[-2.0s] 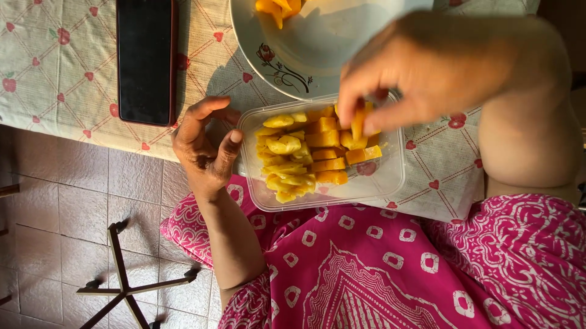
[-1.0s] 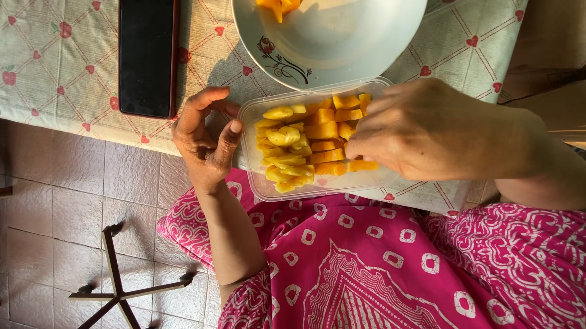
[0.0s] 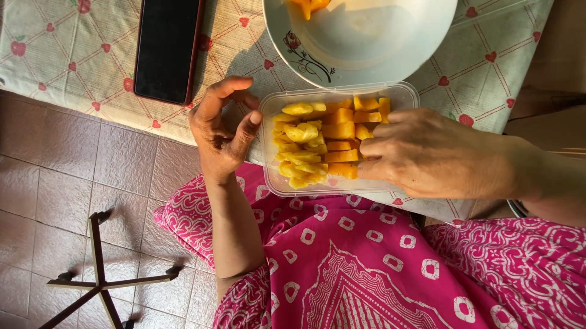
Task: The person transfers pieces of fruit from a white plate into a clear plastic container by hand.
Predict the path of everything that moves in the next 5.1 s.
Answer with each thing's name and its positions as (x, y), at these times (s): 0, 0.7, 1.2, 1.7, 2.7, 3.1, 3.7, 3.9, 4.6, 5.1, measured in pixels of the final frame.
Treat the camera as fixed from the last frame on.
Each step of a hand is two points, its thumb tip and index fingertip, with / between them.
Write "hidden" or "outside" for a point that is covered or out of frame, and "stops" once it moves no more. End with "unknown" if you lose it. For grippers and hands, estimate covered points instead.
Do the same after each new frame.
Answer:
large star-cut orange fruit piece: hidden hidden hidden hidden outside outside (356, 123) (356, 123) (362, 122) (350, 127)
left hand: (264, 112)/(248, 82) (263, 112)/(248, 83) (265, 115)/(250, 86) (260, 114)/(247, 87) (256, 110)/(243, 82) (257, 109)/(243, 82) (258, 111)/(245, 83) (257, 111)/(245, 85) (286, 124)/(265, 90) (330, 149)/(327, 122)
right hand: (382, 169)/(369, 169) (381, 120)/(374, 114) (359, 114)/(351, 105) outside outside (350, 4)/outside (362, 133)/(373, 119) (367, 136)/(365, 116) (381, 127)/(371, 107) (355, 147)/(336, 105)

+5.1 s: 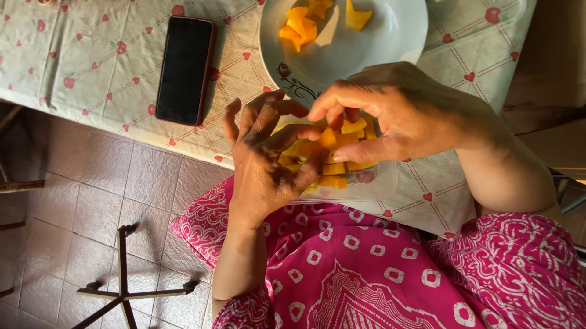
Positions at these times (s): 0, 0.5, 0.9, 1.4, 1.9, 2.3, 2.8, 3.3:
large star-cut orange fruit piece: (337, 139) (332, 138) (331, 138) (332, 128) (351, 137) (359, 139) (365, 137) (365, 137)
left hand: (321, 159)/(317, 134) (318, 154)/(314, 137) (321, 153)/(316, 137) (321, 143)/(311, 128) (317, 149)/(307, 123) (307, 150)/(304, 136) (269, 151)/(271, 126) (265, 113)/(262, 94)
right hand: (340, 155)/(321, 119) (336, 151)/(329, 130) (336, 151)/(329, 134) (331, 138)/(313, 116) (358, 139)/(345, 130) (365, 149)/(361, 138) (362, 69)/(357, 58) (312, 29)/(308, 5)

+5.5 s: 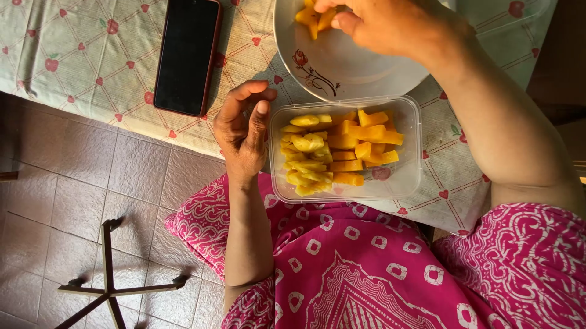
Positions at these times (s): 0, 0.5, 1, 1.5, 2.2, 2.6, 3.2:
star-cut orange fruit piece: hidden (357, 50) (366, 55) (397, 133) (382, 170) (381, 170) (372, 166)

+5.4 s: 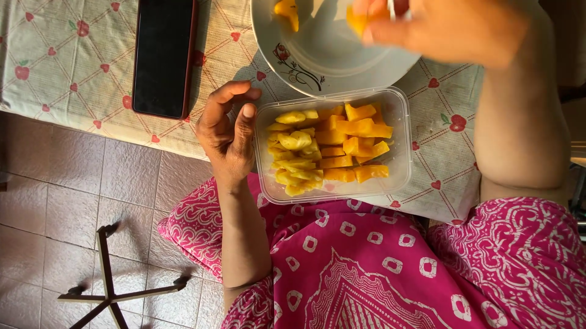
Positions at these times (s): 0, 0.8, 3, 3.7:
star-cut orange fruit piece: (364, 20) (365, 164) (379, 170) (379, 170)
right hand: (361, 30)/(365, 25) (373, 178)/(378, 170) unknown

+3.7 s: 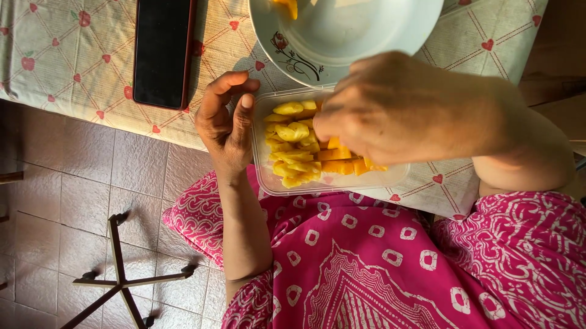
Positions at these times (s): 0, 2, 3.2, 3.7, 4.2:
clear plastic container: (331, 138) (331, 138) (331, 138) (329, 126) (326, 127)
thin star-cut orange fruit piece: (287, 5) hidden (353, 169) (356, 144) (356, 144)
left hand: (250, 96)/(243, 76) (252, 94)/(244, 74) (250, 94)/(242, 74) (254, 116)/(244, 90) (275, 171)/(248, 112)

